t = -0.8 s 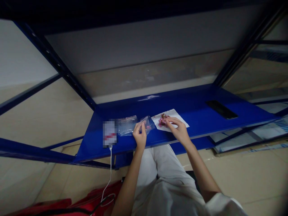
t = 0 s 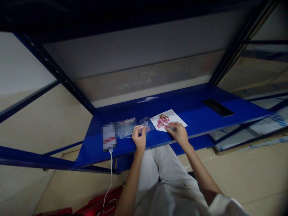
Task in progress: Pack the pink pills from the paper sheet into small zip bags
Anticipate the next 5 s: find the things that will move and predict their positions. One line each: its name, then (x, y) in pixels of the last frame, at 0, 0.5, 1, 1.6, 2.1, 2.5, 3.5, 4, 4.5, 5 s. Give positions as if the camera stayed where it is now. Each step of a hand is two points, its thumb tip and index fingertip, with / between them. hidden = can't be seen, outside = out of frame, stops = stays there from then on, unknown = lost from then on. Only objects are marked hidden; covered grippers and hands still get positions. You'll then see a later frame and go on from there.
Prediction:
small clear zip bag: (146, 127) (154, 132) (156, 131) (145, 128) (146, 127) (154, 130) (149, 129) (148, 126) (152, 131) (151, 129)
left hand: (144, 127)/(144, 127) (154, 132)/(154, 131) (154, 132)/(156, 126) (143, 125)/(143, 126) (145, 127)/(145, 127) (152, 131)/(154, 131) (149, 129)/(150, 129) (148, 129)/(148, 128) (150, 129)/(150, 131) (149, 129)/(150, 123)
right hand: (166, 127)/(166, 127) (160, 128)/(159, 126) (156, 129)/(153, 130) (169, 125)/(167, 123) (168, 125)/(168, 124) (162, 124)/(162, 123) (169, 122)/(168, 121) (169, 121)/(169, 121) (156, 127)/(155, 126) (153, 128)/(151, 127)

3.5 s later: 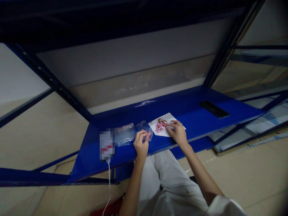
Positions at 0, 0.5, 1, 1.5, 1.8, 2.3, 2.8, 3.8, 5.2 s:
small clear zip bag: (148, 134) (147, 132) (151, 136) (150, 135) (148, 135) (152, 139) (152, 141) (152, 143) (154, 143)
left hand: (148, 134)/(149, 135) (147, 134)/(147, 134) (149, 135)/(149, 137) (148, 135)/(149, 129) (145, 133)/(147, 130) (148, 133)/(148, 132) (148, 133)/(149, 134) (149, 135)/(150, 135) (150, 135)/(153, 138)
right hand: (168, 127)/(166, 125) (168, 125)/(167, 125) (154, 132)/(154, 132) (151, 134)/(149, 133) (153, 132)/(152, 127) (154, 134)/(153, 133) (154, 134)/(152, 135) stops

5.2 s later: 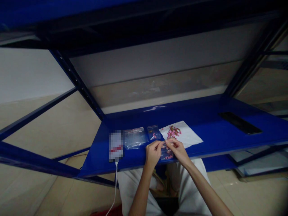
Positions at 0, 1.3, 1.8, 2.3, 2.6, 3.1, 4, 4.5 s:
small clear zip bag: (166, 151) (165, 151) (164, 150) (166, 151) (169, 152) (167, 154) (162, 151) (156, 134)
left hand: (161, 142)/(165, 145) (162, 141)/(163, 144) (162, 140)/(160, 144) (160, 141)/(159, 144) (161, 141)/(161, 145) (158, 143)/(161, 145) (154, 140)/(158, 141) (143, 136)/(142, 131)
right hand: (166, 142)/(165, 143) (167, 142)/(170, 148) (165, 141)/(166, 146) (165, 142)/(166, 145) (169, 141)/(169, 146) (167, 145)/(167, 148) (165, 146)/(163, 143) (161, 131)/(161, 127)

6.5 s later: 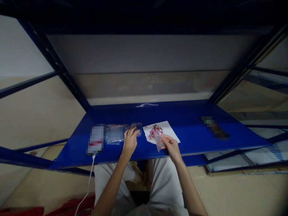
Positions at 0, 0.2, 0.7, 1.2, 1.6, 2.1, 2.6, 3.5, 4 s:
small clear zip bag: (159, 141) (156, 143) (151, 143) (142, 142) (142, 139) (140, 140) (141, 140) (141, 143) (146, 142)
left hand: (135, 134)/(140, 130) (134, 134)/(141, 128) (141, 144)/(140, 136) (134, 140)/(135, 134) (148, 142)/(146, 151) (145, 143)/(144, 151) (144, 144)/(144, 151) (146, 149)/(145, 158) (147, 145)/(147, 154)
right hand: (161, 137)/(160, 135) (161, 138)/(159, 136) (157, 141)/(156, 137) (150, 145)/(148, 146) (147, 144)/(146, 145) (145, 149)/(147, 151) (147, 147)/(147, 149) (147, 148)/(149, 144) (150, 146)/(147, 148)

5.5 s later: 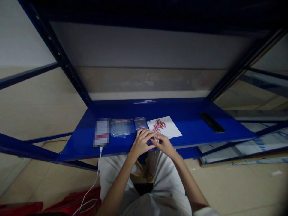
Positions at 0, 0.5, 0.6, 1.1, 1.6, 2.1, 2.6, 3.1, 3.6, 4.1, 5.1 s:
small clear zip bag: (154, 137) (152, 133) (152, 133) (151, 133) (152, 133) (151, 133) (151, 134) (151, 132) (150, 133) (148, 133) (150, 135)
left hand: (157, 145)/(157, 133) (154, 139)/(151, 128) (154, 139)/(151, 128) (154, 138)/(150, 128) (154, 138)/(151, 128) (150, 134)/(150, 128) (149, 134)/(150, 128) (149, 134)/(149, 128) (149, 133)/(149, 127) (146, 133)/(147, 127) (149, 133)/(149, 128)
right hand: (152, 140)/(149, 138) (161, 131)/(161, 130) (160, 131)/(161, 131) (155, 133)/(154, 131) (154, 131)/(153, 130) (163, 128)/(163, 127) (158, 131)/(159, 131) (157, 130)/(156, 128) (159, 127)/(157, 126) (165, 128)/(166, 127) (153, 129)/(152, 129)

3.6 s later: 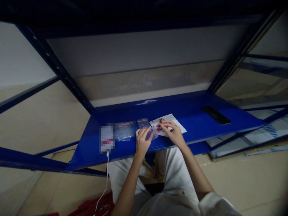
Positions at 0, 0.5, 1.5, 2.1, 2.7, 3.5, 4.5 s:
right hand: (162, 126)/(160, 126) (169, 126)/(169, 126) (156, 129)/(155, 129) (169, 124)/(170, 124) (154, 131)/(153, 132) (169, 126)/(169, 126) (154, 131)/(152, 131)

